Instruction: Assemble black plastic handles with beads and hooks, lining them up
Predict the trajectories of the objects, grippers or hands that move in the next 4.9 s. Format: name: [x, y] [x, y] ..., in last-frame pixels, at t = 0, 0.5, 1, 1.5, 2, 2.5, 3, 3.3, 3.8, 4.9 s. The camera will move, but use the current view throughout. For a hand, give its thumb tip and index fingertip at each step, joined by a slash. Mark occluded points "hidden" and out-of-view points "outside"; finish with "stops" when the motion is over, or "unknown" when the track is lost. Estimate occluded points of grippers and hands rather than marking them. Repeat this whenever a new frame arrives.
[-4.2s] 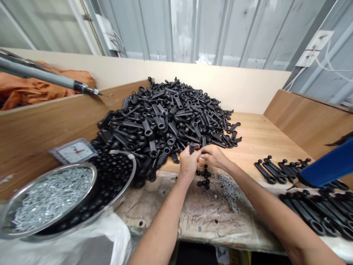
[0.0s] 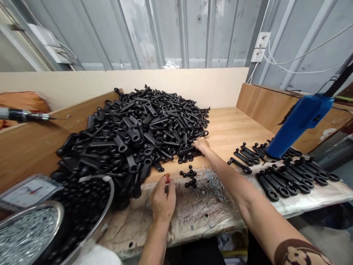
black plastic handle: hidden [195, 156] [193, 147] [188, 160] [183, 160] [183, 159] [187, 161] [185, 160] [187, 161] [190, 162]
small black bead: hidden hidden hidden hidden [192, 175] [197, 158] [195, 155] [197, 157] [202, 156] [194, 158]
left hand: [170, 183]/[169, 177] [217, 232]/[221, 235] [190, 154]/[186, 145] [195, 166]/[195, 168] [193, 163]/[193, 160] [193, 161]/[193, 159] [197, 163]/[195, 166] [195, 157]/[195, 154] [199, 161]/[199, 156] [190, 165]/[189, 154]
right hand: [194, 141]/[195, 142] [203, 156]/[203, 155] [203, 151]/[199, 153] [199, 159]/[194, 158] [197, 175]/[192, 176] [197, 163]/[192, 161] [199, 157]/[194, 156] [197, 161]/[192, 162] [201, 161]/[194, 161] [199, 156]/[197, 160]

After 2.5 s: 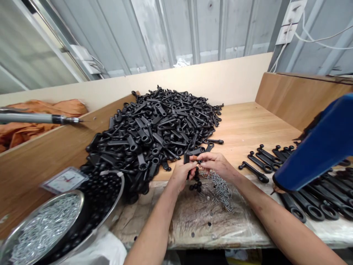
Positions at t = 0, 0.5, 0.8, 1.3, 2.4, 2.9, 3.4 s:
black plastic handle: [187, 160] [191, 162] [188, 162] [190, 162] [194, 164] [215, 154] [235, 172]
small black bead: [199, 162] [196, 158] [197, 161] [203, 161] [194, 162] [213, 149] hidden
left hand: [197, 163]/[198, 160] [201, 166]/[199, 168] [198, 160]/[200, 156] [202, 164]/[204, 158] [195, 167]/[195, 155] [209, 168]/[193, 146] [204, 164]/[200, 157]
right hand: [202, 166]/[196, 163] [203, 160]/[198, 159] [200, 164]/[195, 164] [204, 164]/[197, 164] [201, 159]/[201, 163] [217, 148]/[217, 154] [229, 160]/[231, 159]

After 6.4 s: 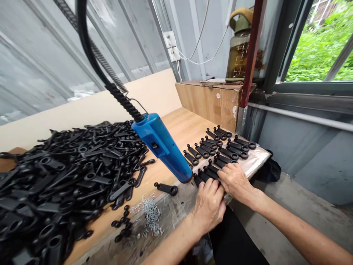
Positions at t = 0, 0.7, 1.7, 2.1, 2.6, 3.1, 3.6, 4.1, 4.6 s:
black handle with bead: [199, 182] [197, 181] [199, 187] [199, 187] [198, 185] [193, 184] [197, 192] stops
black handle with bead: [205, 177] [202, 175] [206, 183] [206, 183] [202, 176] [198, 177] [199, 179] [203, 185] [203, 185]
black handle with bead: [211, 173] [208, 172] [215, 176] [215, 176] [208, 172] [209, 173] [203, 172] [203, 174] [209, 178]
left hand: [224, 200]/[225, 192] [222, 188]/[222, 187] [197, 210]/[202, 203] [208, 202]/[211, 196] [227, 185]/[224, 186] [218, 183]/[220, 184] [223, 179]/[225, 173] [225, 179]/[229, 178] [196, 215]/[199, 217]
right hand: [221, 175]/[223, 178] [221, 175]/[221, 179] [246, 139]/[245, 135] [235, 149]/[237, 145] [233, 169]/[230, 169] [234, 167]/[229, 168] [236, 171]/[233, 172] [233, 172]/[233, 172] [236, 173]/[234, 172]

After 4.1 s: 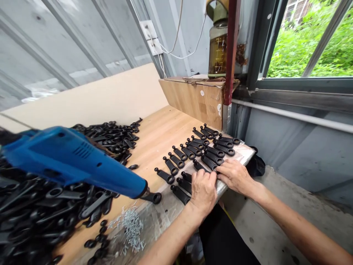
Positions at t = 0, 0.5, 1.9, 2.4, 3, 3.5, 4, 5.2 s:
black plastic handle: [151, 197] [151, 197] hidden [162, 182] stops
black plastic handle: hidden hidden hidden hidden hidden hidden [60, 210] outside
black plastic handle: [131, 168] [131, 168] [131, 168] [131, 168] [131, 168] [131, 168] [127, 186] [127, 186]
black handle with bead: [188, 178] [195, 182] stops
left hand: [210, 182]/[215, 180] [178, 226]/[182, 228] unknown
right hand: [219, 174]/[218, 174] [221, 175]/[220, 173] [219, 166]/[219, 165] outside [99, 248]/[99, 249] [99, 254]/[96, 251] [98, 250]/[99, 250] [70, 262]/[67, 262]

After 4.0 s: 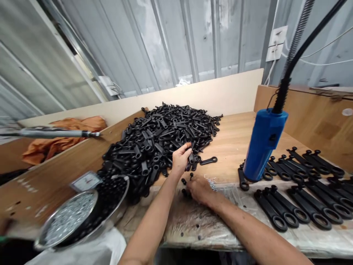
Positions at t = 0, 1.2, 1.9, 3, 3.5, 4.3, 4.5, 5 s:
black plastic handle: [188, 151] [165, 185] [169, 172] [169, 178] stops
small black bead: hidden [189, 185] [192, 172] [187, 177] [189, 182] [184, 176] stops
left hand: [191, 151]/[189, 144] [172, 185]/[173, 178] [181, 175]/[182, 169] [185, 178]/[190, 172] [189, 178]/[186, 173] [192, 184]/[192, 176] [191, 186]/[192, 179] [190, 185]/[191, 176]
right hand: [191, 188]/[189, 188] [191, 183]/[187, 181] [194, 172]/[192, 170] [186, 181]/[184, 180] [191, 183]/[190, 186] [189, 177]/[186, 173] [187, 178]/[184, 174] [187, 177]/[185, 177]

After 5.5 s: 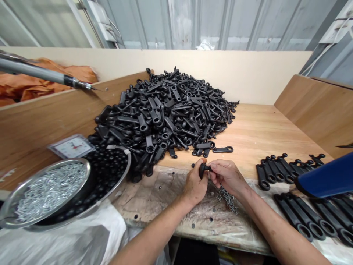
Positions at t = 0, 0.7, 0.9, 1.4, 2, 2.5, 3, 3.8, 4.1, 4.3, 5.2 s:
black plastic handle: [202, 170] [208, 171] [218, 172] [260, 176] [252, 174] stops
black plastic handle: [223, 150] [223, 150] [223, 150] [223, 150] [223, 150] [222, 151] [176, 158] [198, 165] [197, 165] [197, 166] [246, 171]
small black bead: [208, 168] [211, 169] hidden hidden hidden hidden [248, 160] stops
small black bead: hidden hidden hidden hidden hidden hidden [207, 172] [206, 159] [205, 161] [204, 162] [236, 156]
left hand: [205, 172]/[206, 161] [206, 173]/[206, 160] [216, 176]/[207, 152] [204, 163]/[194, 148] [192, 156]/[188, 148] [196, 157]/[193, 153] [188, 155]/[187, 152] [201, 168]/[206, 164] [200, 167]/[205, 164] [200, 167]/[204, 164] [195, 157]/[181, 143]
right hand: [212, 165]/[208, 170] [211, 165]/[210, 173] [220, 159]/[215, 166] [244, 158]/[248, 160] [237, 150]/[241, 150] [227, 156]/[223, 153] [212, 177]/[206, 177] [210, 162]/[205, 158] [209, 161]/[204, 161] [208, 162]/[204, 163] [237, 155]/[239, 160]

